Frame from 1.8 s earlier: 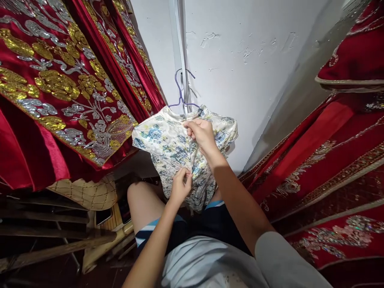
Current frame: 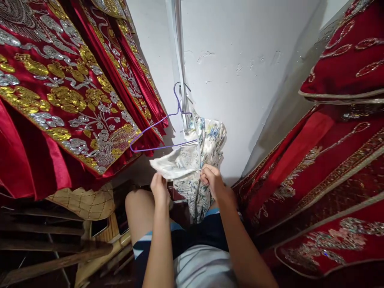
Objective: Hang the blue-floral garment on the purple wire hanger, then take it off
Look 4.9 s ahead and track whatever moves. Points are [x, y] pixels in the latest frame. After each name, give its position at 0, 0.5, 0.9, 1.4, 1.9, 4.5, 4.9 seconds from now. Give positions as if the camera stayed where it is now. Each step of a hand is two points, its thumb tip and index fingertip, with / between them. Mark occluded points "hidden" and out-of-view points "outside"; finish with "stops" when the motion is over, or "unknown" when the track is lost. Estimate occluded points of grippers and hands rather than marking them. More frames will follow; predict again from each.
blue-floral white garment: [197, 164] [202, 186] [198, 184] [185, 175] [187, 169] [138, 203] [187, 161]
purple wire hanger: [178, 130] [178, 130] [178, 130] [186, 126] [186, 123] [143, 160] [196, 109]
left hand: [161, 169]/[162, 173] [199, 162]/[201, 168] [190, 184]/[190, 184] [152, 158]/[147, 164] [153, 134]/[158, 133] unknown
right hand: [202, 172]/[205, 176] [205, 161]/[193, 169] [198, 152]/[196, 148] [203, 140]/[207, 144] [214, 133]/[218, 122] [205, 148]/[199, 156] [243, 124]/[239, 130]

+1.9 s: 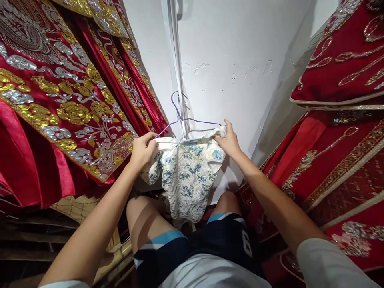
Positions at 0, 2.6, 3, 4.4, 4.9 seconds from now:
blue-floral white garment: [187, 174] [140, 209] [187, 167] [190, 166] [191, 166]
purple wire hanger: [185, 130] [144, 167] [194, 117] [191, 126] [191, 126]
right hand: [213, 138]/[216, 127] [204, 154]/[198, 161] [240, 130]/[236, 135] [190, 183]/[191, 188] [194, 133]/[194, 137]

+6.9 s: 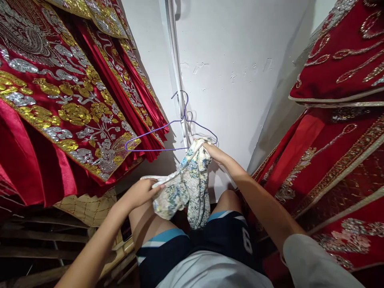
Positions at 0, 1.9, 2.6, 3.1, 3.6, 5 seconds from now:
blue-floral white garment: [191, 182] [187, 172] [170, 202] [173, 164] [180, 172] [188, 170]
purple wire hanger: [179, 135] [185, 131] [166, 150] [190, 113] [186, 133] [178, 132]
left hand: [166, 185]/[160, 190] [132, 148]/[155, 146] unknown
right hand: [200, 143]/[195, 145] [225, 143]/[218, 143] outside/[167, 219] [209, 200]/[190, 198] [198, 184]/[204, 192] [192, 138]/[192, 141]

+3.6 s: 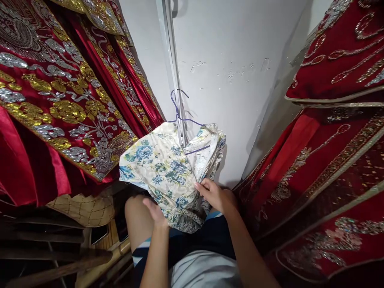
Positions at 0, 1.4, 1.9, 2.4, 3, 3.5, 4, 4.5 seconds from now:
blue-floral white garment: [177, 172] [185, 169] [181, 168] [197, 165] [194, 201] [184, 190] [188, 179] [191, 174]
purple wire hanger: [182, 132] [173, 131] [173, 131] [173, 131] [173, 131] [173, 131] [184, 132] [183, 129]
left hand: [176, 189]/[184, 183] [194, 172]/[193, 169] [170, 128]/[170, 133] [155, 166]/[157, 176] [194, 169]/[194, 172] [163, 192]/[160, 199] [151, 156]/[148, 161] [154, 142]/[159, 139]
right hand: [195, 184]/[201, 192] [189, 138]/[189, 141] [187, 150]/[190, 154] [193, 177]/[194, 180] [196, 182]/[188, 182] [194, 145]/[190, 146] [207, 147]/[211, 150] [220, 133]/[223, 119]

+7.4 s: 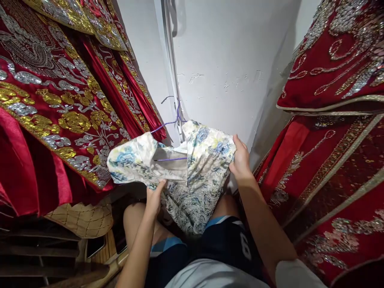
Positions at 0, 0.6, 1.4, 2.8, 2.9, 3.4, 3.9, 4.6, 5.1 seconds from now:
blue-floral white garment: [183, 174] [177, 178] [192, 168] [190, 178] [191, 182] [193, 209] [198, 187] [186, 183] [185, 181]
purple wire hanger: [175, 139] [178, 142] [179, 141] [179, 141] [179, 141] [179, 141] [179, 141] [194, 138] [191, 139]
left hand: [165, 178]/[158, 171] [172, 193]/[166, 184] [188, 194]/[191, 198] [149, 178]/[151, 182] [155, 181]/[156, 186] [187, 182]/[190, 183] [177, 198]/[175, 206] [157, 166]/[153, 171] [151, 156]/[148, 162]

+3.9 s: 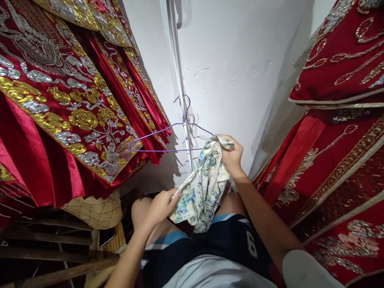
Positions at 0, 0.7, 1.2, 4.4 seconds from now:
blue-floral white garment: [203, 184] [191, 180] [190, 178] [181, 172]
purple wire hanger: [181, 137] [199, 134] [196, 135] [187, 135]
left hand: [182, 194]/[180, 202] [162, 162]/[159, 167] [157, 152]/[153, 158] unknown
right hand: [216, 144]/[214, 137] [215, 148]/[222, 155] [211, 153]/[217, 159] [194, 187]/[198, 204]

